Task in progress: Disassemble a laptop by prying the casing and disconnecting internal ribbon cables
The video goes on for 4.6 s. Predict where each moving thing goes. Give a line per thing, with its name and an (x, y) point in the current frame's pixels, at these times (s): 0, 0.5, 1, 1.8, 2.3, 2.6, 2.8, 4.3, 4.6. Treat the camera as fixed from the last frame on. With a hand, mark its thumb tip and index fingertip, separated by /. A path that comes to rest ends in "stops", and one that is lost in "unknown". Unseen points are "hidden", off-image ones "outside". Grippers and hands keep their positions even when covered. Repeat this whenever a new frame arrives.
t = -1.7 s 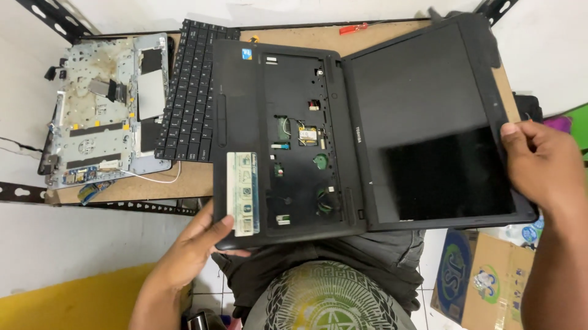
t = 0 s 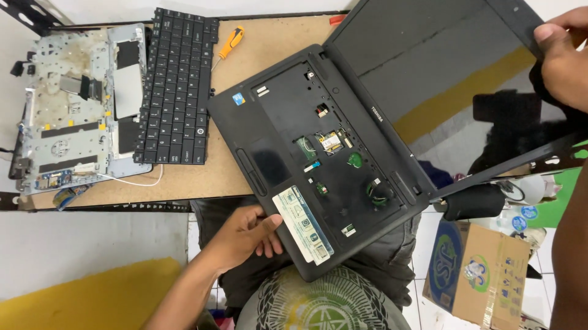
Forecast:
black Toshiba laptop: (358, 126) (356, 144) (355, 136) (331, 110) (330, 103) (325, 101) (323, 100) (320, 85) (321, 85)
left hand: (281, 218)/(280, 228) (307, 266)/(306, 257) (321, 266)/(325, 257) (335, 238)/(336, 249) (339, 239)/(340, 252) (341, 236)/(344, 242) (343, 233)/(345, 237) (370, 212)/(379, 208) (367, 214)/(372, 217)

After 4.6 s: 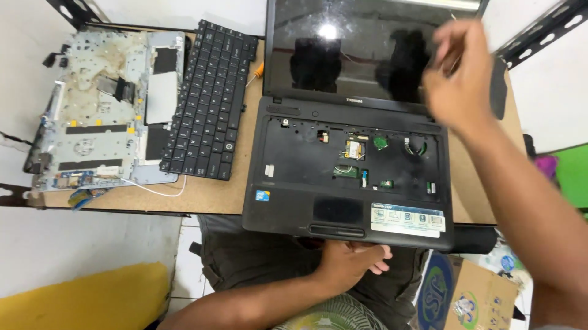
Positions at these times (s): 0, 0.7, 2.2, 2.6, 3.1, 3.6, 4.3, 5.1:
small metal pry tool: (447, 60) (459, 164) hidden hidden hidden hidden hidden hidden
left hand: (387, 249)/(390, 252) (351, 248)/(347, 249) (346, 244)/(339, 246) (348, 243)/(345, 242) (347, 242)/(340, 235) (346, 243)/(338, 248) (346, 242)/(339, 236) (342, 242)/(341, 238)
right hand: (439, 76)/(439, 42) (442, 164)/(452, 160) (387, 198)/(387, 191) (378, 190)/(389, 192) (341, 191)/(343, 177) (339, 183)/(348, 182) (332, 192)/(337, 172) (319, 184)/(342, 184)

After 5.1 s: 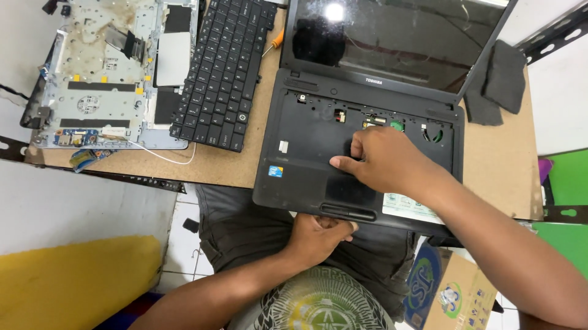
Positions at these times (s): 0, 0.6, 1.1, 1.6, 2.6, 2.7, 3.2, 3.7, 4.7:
black Toshiba laptop: (371, 99) (363, 98) (369, 104) (363, 99) (403, 79) (414, 78) (435, 78) (423, 84) (390, 153)
small metal pry tool: hidden hidden hidden hidden (460, 112) (467, 121) (467, 131) hidden hidden
left hand: (351, 223)/(351, 219) (351, 224)/(352, 219) (352, 223)/(351, 226) (350, 224)/(350, 219) (355, 225)/(348, 225) (355, 225)/(348, 223) (355, 227)/(351, 229) (350, 223)/(334, 228) (283, 202)/(268, 184)
right hand: (336, 162)/(358, 164) (342, 156)/(357, 164) (348, 111)/(350, 98) (338, 99)/(335, 80) (459, 115)/(461, 112) (465, 122)/(467, 121) (464, 128)/(467, 127) (370, 227)/(366, 192) (366, 224)/(367, 194)

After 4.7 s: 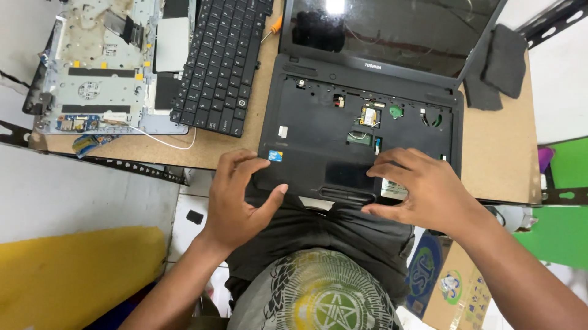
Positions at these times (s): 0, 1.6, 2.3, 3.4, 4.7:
black Toshiba laptop: (369, 87) (554, 163) (501, 157) (367, 108) (395, 51)
small metal pry tool: hidden hidden (345, 224) (352, 212) (390, 169)
right hand: (364, 204)/(365, 175) (381, 194)/(403, 187) (346, 229)/(353, 222) (356, 207)/(353, 210) (392, 155)/(397, 159)

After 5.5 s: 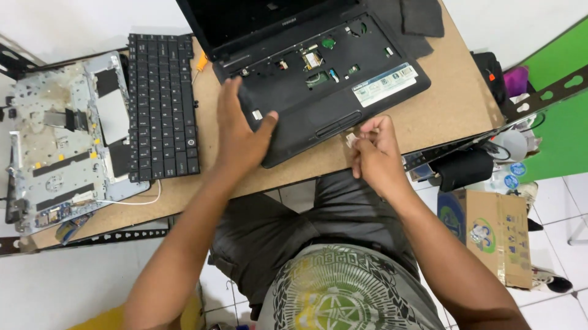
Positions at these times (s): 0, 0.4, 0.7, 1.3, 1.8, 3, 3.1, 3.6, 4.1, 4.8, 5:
black Toshiba laptop: (305, 55) (312, 66) (312, 66) (312, 66) (312, 66) (311, 74) (309, 71) (312, 71) (312, 72) (309, 76) (310, 77)
small metal pry tool: (352, 140) (359, 138) (357, 141) (346, 148) (343, 149) (308, 172) (310, 172) (343, 151) (344, 145) (340, 148) (339, 149)
left hand: (274, 118)/(239, 79) (298, 136)/(263, 104) (294, 156)/(265, 111) (316, 177)/(274, 118) (317, 185)/(277, 132) (309, 169)/(302, 118) (306, 172)/(302, 120) (306, 170)/(297, 129) (306, 169)/(290, 125) (283, 184)/(279, 135) (284, 184)/(280, 135)
right hand: (359, 139)/(365, 127) (361, 141)/(368, 133) (357, 143)/(365, 135) (347, 148)/(357, 139) (347, 141)/(352, 140) (312, 167)/(310, 180) (315, 171)/(307, 173) (348, 147)/(340, 151) (348, 147)/(341, 151) (344, 145)/(337, 158) (344, 146)/(339, 158)

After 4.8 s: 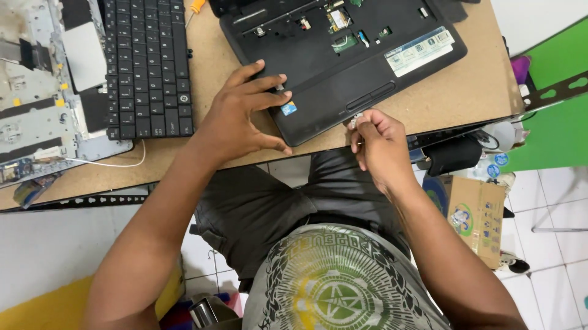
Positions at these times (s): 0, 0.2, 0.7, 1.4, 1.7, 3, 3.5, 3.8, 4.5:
left hand: (289, 154)/(289, 98) (290, 155)/(290, 98) (292, 155)/(288, 102) (334, 155)/(317, 102) (332, 142)/(315, 103) (333, 125)/(307, 103) (333, 129)/(308, 109) (329, 122)/(309, 107) (325, 123)/(310, 111)
right hand: (360, 116)/(351, 130) (359, 117)/(353, 131) (359, 120)/(350, 122) (357, 118)/(350, 124) (358, 118)/(350, 122) (357, 119)/(349, 127) (356, 119)/(348, 124) (356, 119)/(348, 126) (350, 123)/(344, 133)

